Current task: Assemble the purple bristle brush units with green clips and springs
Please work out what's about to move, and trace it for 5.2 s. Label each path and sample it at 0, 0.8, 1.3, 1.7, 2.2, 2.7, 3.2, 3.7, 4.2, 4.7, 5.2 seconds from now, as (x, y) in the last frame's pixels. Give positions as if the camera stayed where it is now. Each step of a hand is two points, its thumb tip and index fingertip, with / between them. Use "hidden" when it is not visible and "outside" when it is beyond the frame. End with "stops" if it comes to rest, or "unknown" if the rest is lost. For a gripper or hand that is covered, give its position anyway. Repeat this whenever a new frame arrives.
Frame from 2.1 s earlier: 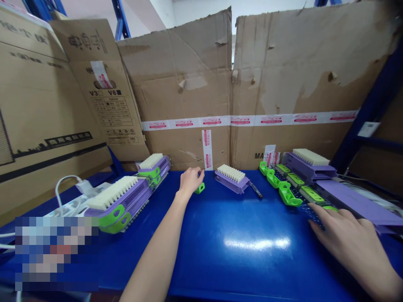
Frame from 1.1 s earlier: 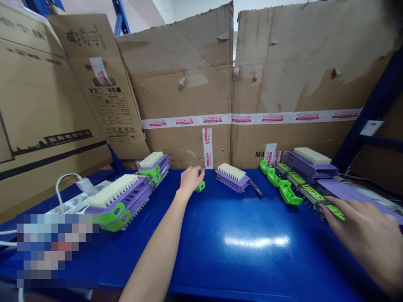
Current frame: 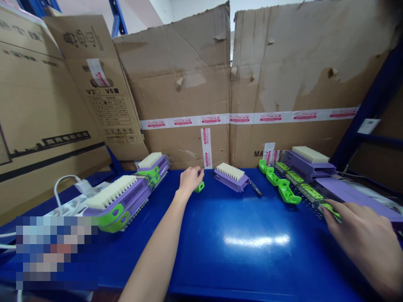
green roller in clear case: (331, 212) (325, 212) (330, 209) hidden hidden hidden (341, 219) stops
green plastic clip: (200, 187) (200, 187) (200, 187) (200, 187) (200, 187) (216, 198) (250, 212) (280, 227) (307, 216) (307, 215) (298, 210)
left hand: (202, 170)/(200, 175) (202, 171)/(200, 176) (203, 171)/(201, 176) (203, 170)/(201, 176) (194, 174)/(190, 173) (216, 185)/(211, 185) (230, 178)/(224, 185) (222, 180)/(216, 184) stops
right hand: (325, 209)/(325, 208) (323, 212)/(321, 210) (317, 212)/(318, 210) (296, 200)/(303, 193) (302, 200)/(303, 191) (295, 203)/(292, 193) (263, 227)/(255, 216) (296, 241)/(294, 231) (327, 228)/(322, 221) (327, 224)/(321, 218) (285, 203)/(281, 191)

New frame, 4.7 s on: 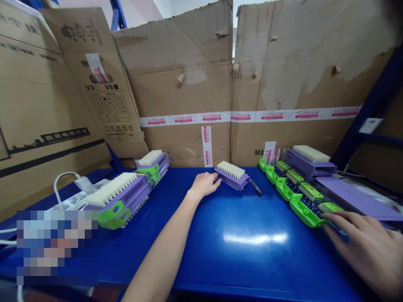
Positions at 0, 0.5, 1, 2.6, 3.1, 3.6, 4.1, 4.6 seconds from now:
green plastic clip: (307, 213) (298, 208) (308, 212) stops
purple bristle brush body: (231, 175) (231, 175) (222, 173) hidden hidden (360, 182) stops
left hand: (220, 180)/(216, 182) (219, 179)/(215, 181) (207, 170)/(204, 171) (200, 171)/(197, 171) (200, 171)/(198, 171) (201, 172)/(198, 172) (201, 171)/(198, 171) (176, 149)/(167, 144)
right hand: (327, 222)/(321, 217) (286, 201)/(282, 189) (226, 183)/(223, 171) unknown

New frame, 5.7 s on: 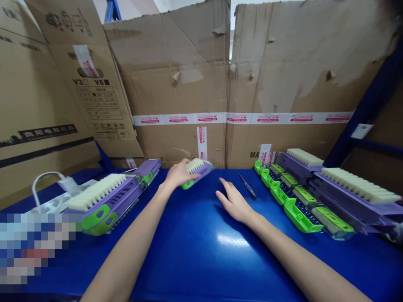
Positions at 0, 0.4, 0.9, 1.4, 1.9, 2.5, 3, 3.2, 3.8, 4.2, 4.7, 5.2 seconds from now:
purple bristle brush with green end: (196, 171) (210, 187) (212, 194) (202, 183) (201, 186) (201, 180) (198, 178) (195, 179) (189, 180) (188, 181) stops
small dark screwdriver: (248, 187) (248, 187) (248, 187) hidden hidden (249, 177) (230, 180) (229, 181) (226, 184) (226, 184) (221, 188) (220, 189)
clear plastic cover: (208, 166) (226, 189) (233, 197) (237, 186) stops
green holder with pale roller: hidden hidden hidden (217, 181) (215, 185) (216, 177) (213, 178) (211, 179) (209, 180) stops
left hand: (198, 176)/(190, 163) (211, 201)/(211, 176) (217, 209)/(212, 188) (207, 196)/(201, 173) (212, 187)/(203, 172) (206, 186)/(204, 171) (205, 180)/(201, 170) (206, 179)/(201, 170) (205, 181)/(206, 171) (210, 180)/(208, 174) stops
right hand: (217, 192)/(218, 179) (219, 196)/(223, 173) (224, 209)/(218, 181) (225, 186)/(229, 176) (231, 183)/(234, 169) (249, 180)/(247, 169) (234, 183)/(227, 179) (234, 183)/(226, 180) (230, 185)/(223, 184) (230, 184)/(223, 183) (223, 193)/(217, 185) (221, 196)/(216, 187)

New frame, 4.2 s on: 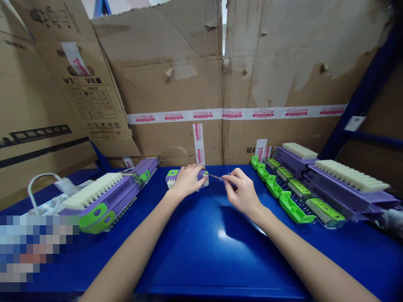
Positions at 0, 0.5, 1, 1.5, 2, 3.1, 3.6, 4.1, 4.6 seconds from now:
small dark screwdriver: (220, 179) (217, 183) (216, 184) (215, 186) (220, 180) (242, 179) (243, 180) (242, 178) (241, 175)
clear plastic cover: (232, 182) (232, 182) (232, 182) (232, 182) (232, 182) (232, 182) (232, 182) (232, 183) (225, 189)
green holder with pale roller: (205, 178) (206, 179) (206, 179) (206, 179) (207, 176) (207, 176) (209, 173) (217, 174) (222, 181)
left hand: (207, 176)/(205, 170) (207, 177)/(207, 171) (207, 176)/(207, 171) (207, 177)/(208, 172) (209, 176)/(206, 170) (210, 176)/(209, 173) (211, 174)/(211, 169) (216, 176)/(221, 172) (223, 182)/(226, 179)
right hand: (227, 179)/(220, 178) (220, 188)/(214, 181) (218, 192)/(213, 183) (217, 194)/(213, 182) (223, 188)/(219, 180) (245, 183)/(242, 179) (243, 182)/(242, 181) (225, 190)/(229, 168) (217, 197)/(220, 168)

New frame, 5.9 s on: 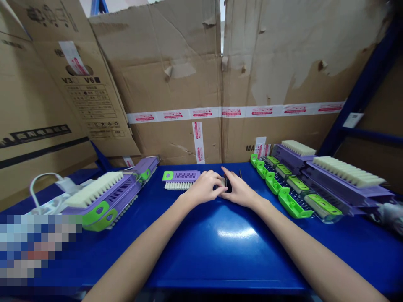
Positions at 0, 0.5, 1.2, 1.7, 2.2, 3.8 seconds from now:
purple bristle brush with green end: (181, 180) (181, 178) (195, 181) (196, 181) (195, 178) hidden
clear plastic cover: (225, 184) (224, 183) (229, 178) (229, 177) (229, 178) (203, 201)
green holder with pale roller: (223, 184) (223, 182) (228, 177) (228, 177) (229, 177) (201, 198)
left hand: (226, 188)/(223, 191) (202, 188)/(201, 169) (213, 184)/(216, 175) (216, 177)/(214, 172) (219, 181)/(212, 166) unknown
right hand: (219, 193)/(220, 166) (221, 190)/(223, 165) (226, 184)/(231, 165) (227, 183)/(231, 165) (228, 183)/(231, 166) (206, 211)/(202, 199)

